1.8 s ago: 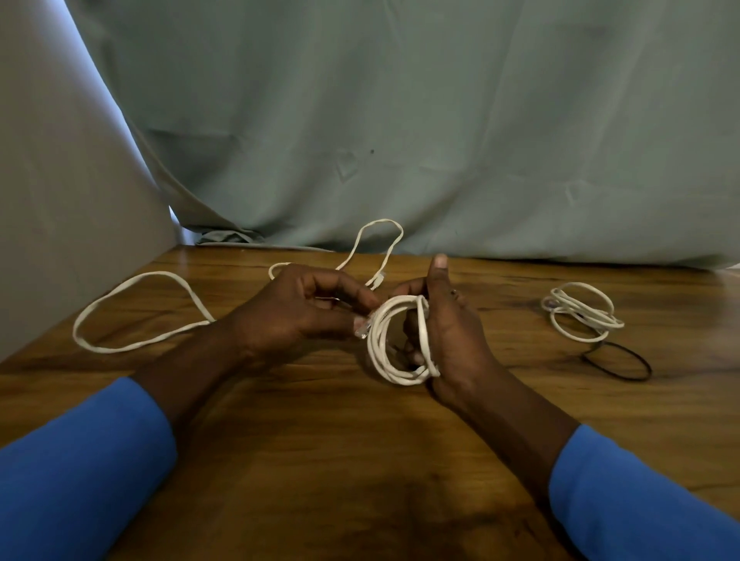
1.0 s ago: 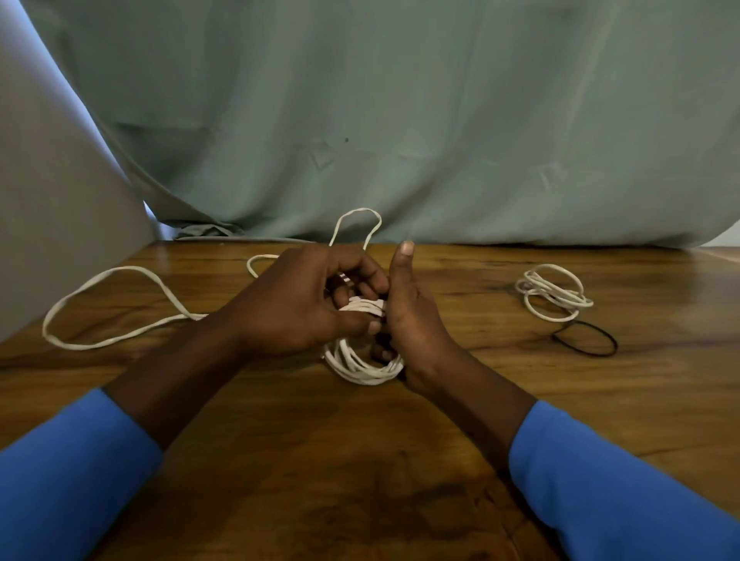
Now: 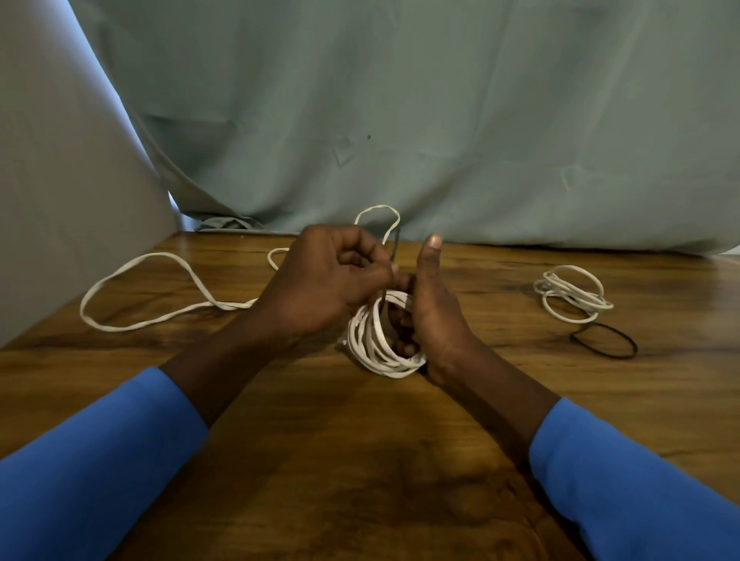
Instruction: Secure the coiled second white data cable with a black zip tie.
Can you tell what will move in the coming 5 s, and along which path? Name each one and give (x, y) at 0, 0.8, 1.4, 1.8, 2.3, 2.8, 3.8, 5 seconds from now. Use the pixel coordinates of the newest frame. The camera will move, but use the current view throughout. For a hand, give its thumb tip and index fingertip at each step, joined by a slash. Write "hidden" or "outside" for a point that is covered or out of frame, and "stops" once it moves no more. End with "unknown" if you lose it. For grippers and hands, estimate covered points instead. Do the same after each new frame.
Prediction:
coiled white data cable: (384, 335) (401, 326) (398, 277) (389, 271) (389, 270) (418, 291) (395, 308) (394, 324)
black zip tie: (392, 264) hidden hidden hidden hidden (429, 223) (379, 267) (382, 282)
left hand: (393, 275)/(387, 267) (398, 293)/(379, 306) (401, 298)/(413, 297) (393, 283)/(407, 282) (390, 283)/(398, 300) (400, 269)/(406, 256) (367, 241)/(369, 233) (369, 255)/(375, 255)
right hand: (430, 236)/(365, 288) (416, 234)/(406, 284) (420, 242)/(414, 241) (409, 242)/(391, 275) (403, 235)/(400, 260) (425, 235)/(423, 232) (389, 259)/(385, 247) (382, 264)/(380, 259)

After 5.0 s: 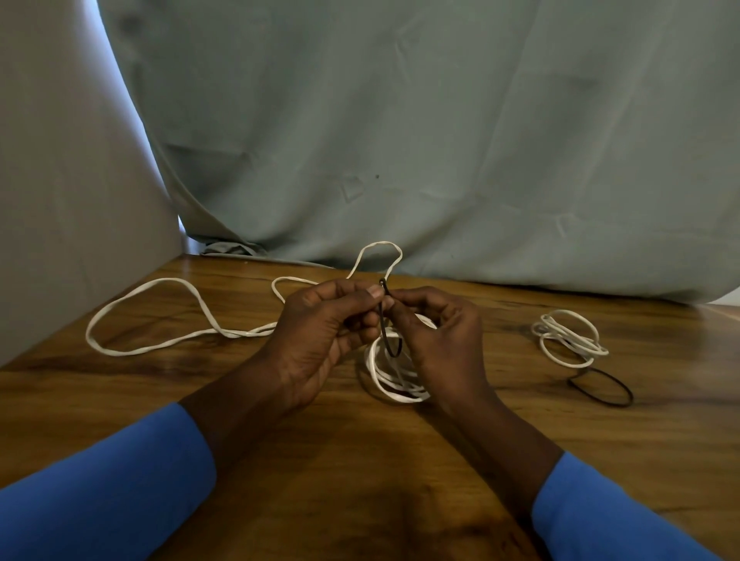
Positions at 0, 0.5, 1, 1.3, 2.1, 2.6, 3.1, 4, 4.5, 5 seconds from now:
coiled white data cable: (399, 362) (398, 361) (400, 360) (398, 362) (398, 362) (396, 362) (399, 361) (395, 368) (392, 379) (396, 380)
black zip tie: (388, 320) (382, 320) (383, 323) (382, 325) (381, 326) (379, 326) (375, 320) (373, 324) (370, 338) (374, 341)
left hand: (378, 294)/(383, 293) (372, 291)/(377, 290) (376, 298)/(376, 302) (375, 297)/(375, 302) (373, 302)/(370, 308) (369, 303)/(370, 307) (366, 295)/(371, 297) (374, 312)/(394, 275) (369, 322)/(384, 300) (371, 331)/(384, 313)
right hand: (390, 302)/(388, 298) (388, 303)/(384, 297) (392, 301)/(386, 287) (392, 302)/(384, 291) (391, 303)/(383, 292) (392, 306)/(379, 290) (386, 307)/(380, 291) (387, 311)/(376, 294) (382, 324)/(367, 311) (381, 324)/(378, 318)

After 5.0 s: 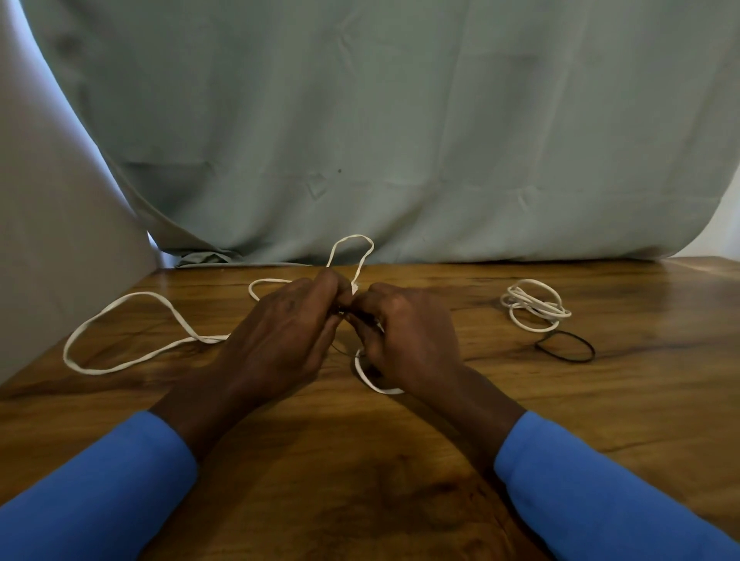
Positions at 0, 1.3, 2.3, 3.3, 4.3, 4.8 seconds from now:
coiled white data cable: (369, 363) (372, 352) (375, 353) (350, 370) (347, 365) (380, 335)
black zip tie: (343, 330) (345, 321) (345, 323) (311, 302) (317, 301) (346, 282)
left hand: (340, 321)/(347, 302) (337, 303)/(339, 299) (335, 299)/(343, 295) (266, 253)/(274, 258) (275, 272)/(284, 275) (372, 328)/(372, 327)
right hand: (349, 313)/(346, 308) (353, 302)/(345, 293) (347, 308)/(342, 301) (329, 304)/(329, 333) (338, 315)/(351, 340) (384, 271)/(379, 309)

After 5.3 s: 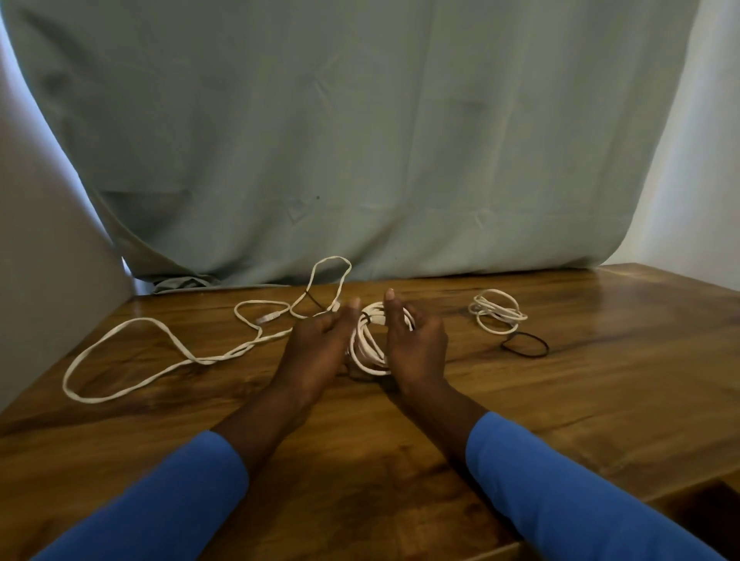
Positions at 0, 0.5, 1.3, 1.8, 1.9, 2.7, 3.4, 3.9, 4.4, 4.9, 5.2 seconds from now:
coiled white data cable: (376, 338) (347, 354) (337, 372) (336, 368) (330, 370) (330, 353) (349, 350) (365, 344) (346, 345) (347, 352) (338, 363)
black zip tie: (358, 315) (302, 314) (297, 303) (300, 293) (296, 293) (326, 321) (349, 330) (365, 313) (341, 316) (336, 320) (325, 328)
left hand: (355, 302)/(371, 322) (294, 304)/(314, 316) (300, 291)/(315, 307) (297, 289)/(311, 292) (294, 287)/(308, 290) (329, 322)/(332, 334) (344, 301)/(336, 308) (365, 337)/(354, 349) (318, 315)/(326, 328) (326, 295)/(309, 317) (315, 298)/(303, 323)
right hand: (391, 289)/(382, 322) (354, 305)/(349, 331) (322, 327)/(313, 331) (335, 324)/(323, 332) (329, 323)/(318, 328) (329, 333)/(321, 300) (344, 326)/(344, 317) (357, 325)/(356, 319) (347, 323)/(340, 300) (347, 326)/(341, 315) (329, 342)/(319, 300)

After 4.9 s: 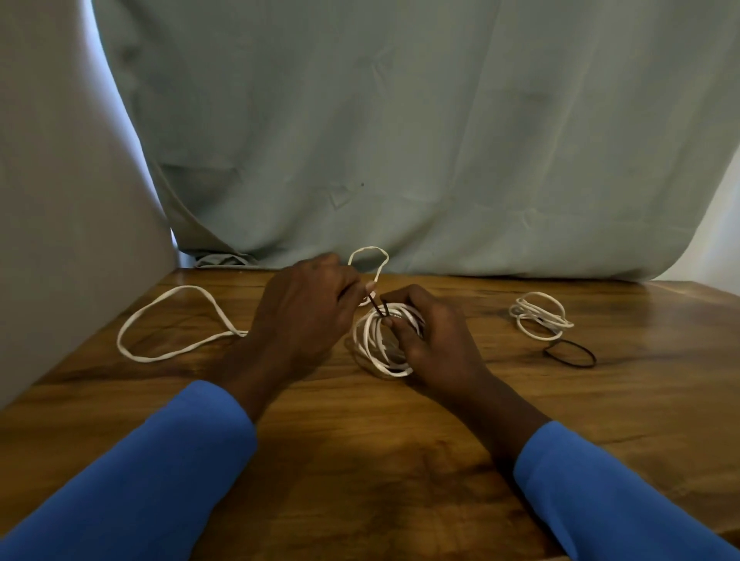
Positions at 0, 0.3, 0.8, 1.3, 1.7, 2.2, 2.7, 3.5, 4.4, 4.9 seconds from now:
coiled white data cable: (387, 339) (379, 348) (370, 347) (357, 358) (356, 361) (406, 337) (408, 343) (392, 332) (380, 339) (373, 332)
black zip tie: (379, 305) (368, 312) (370, 311) (360, 321) (358, 326) (402, 325) (400, 311) (390, 303) (376, 309) (382, 309)
left hand: (372, 279)/(352, 300) (361, 280)/(346, 305) (369, 300)/(375, 322) (363, 313)/(375, 325) (372, 316)/(379, 326) (407, 308)/(400, 307) (400, 325)/(391, 334) (382, 310)/(385, 314) (358, 295)/(370, 293) (366, 306)/(374, 305)
right hand: (389, 313)/(383, 301) (371, 327)/(366, 283) (374, 314)/(367, 292) (362, 332)/(345, 297) (362, 332)/(343, 308) (391, 315)/(387, 297) (393, 320)/(391, 307) (396, 308)/(384, 287) (383, 318)/(372, 302) (394, 309)/(386, 292)

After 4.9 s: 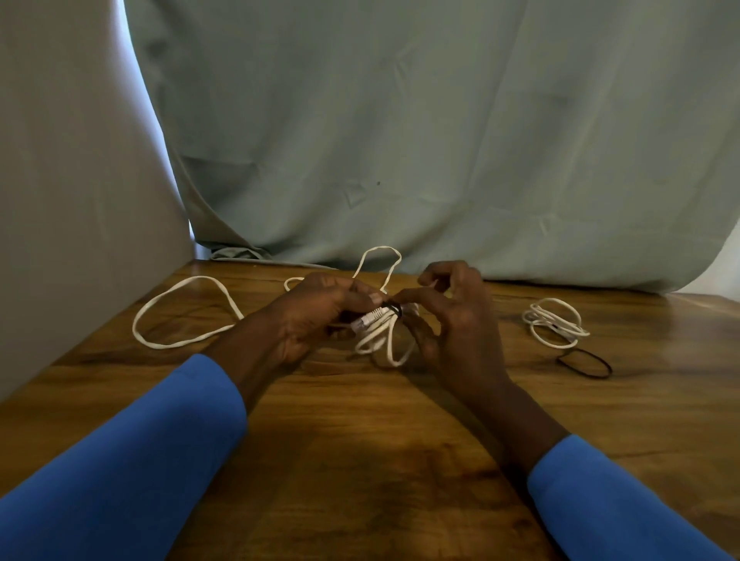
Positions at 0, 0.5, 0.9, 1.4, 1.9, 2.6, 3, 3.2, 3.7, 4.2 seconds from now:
coiled white data cable: (383, 331) (399, 326) (384, 284) (400, 284) (404, 284) (411, 287) (410, 290) (410, 290) (411, 290) (404, 293)
black zip tie: (393, 308) (410, 301) (401, 298) (403, 294) (410, 292) (411, 295) (409, 299) (408, 300) (409, 301) (402, 304)
left hand: (377, 305)/(385, 304) (400, 297)/(397, 301) (394, 291)/(396, 286) (394, 285)/(396, 268) (395, 289)/(407, 277) (399, 299)/(408, 291) (396, 303)/(402, 290) (398, 306)/(403, 296) (402, 309)/(401, 299) (394, 307)/(393, 303)
right hand: (406, 308)/(398, 291) (416, 310)/(404, 293) (403, 309)/(412, 281) (401, 307)/(419, 284) (403, 309)/(422, 278) (405, 312)/(427, 283) (404, 314)/(426, 282) (400, 314)/(425, 284) (401, 314)/(424, 285) (402, 320)/(416, 287)

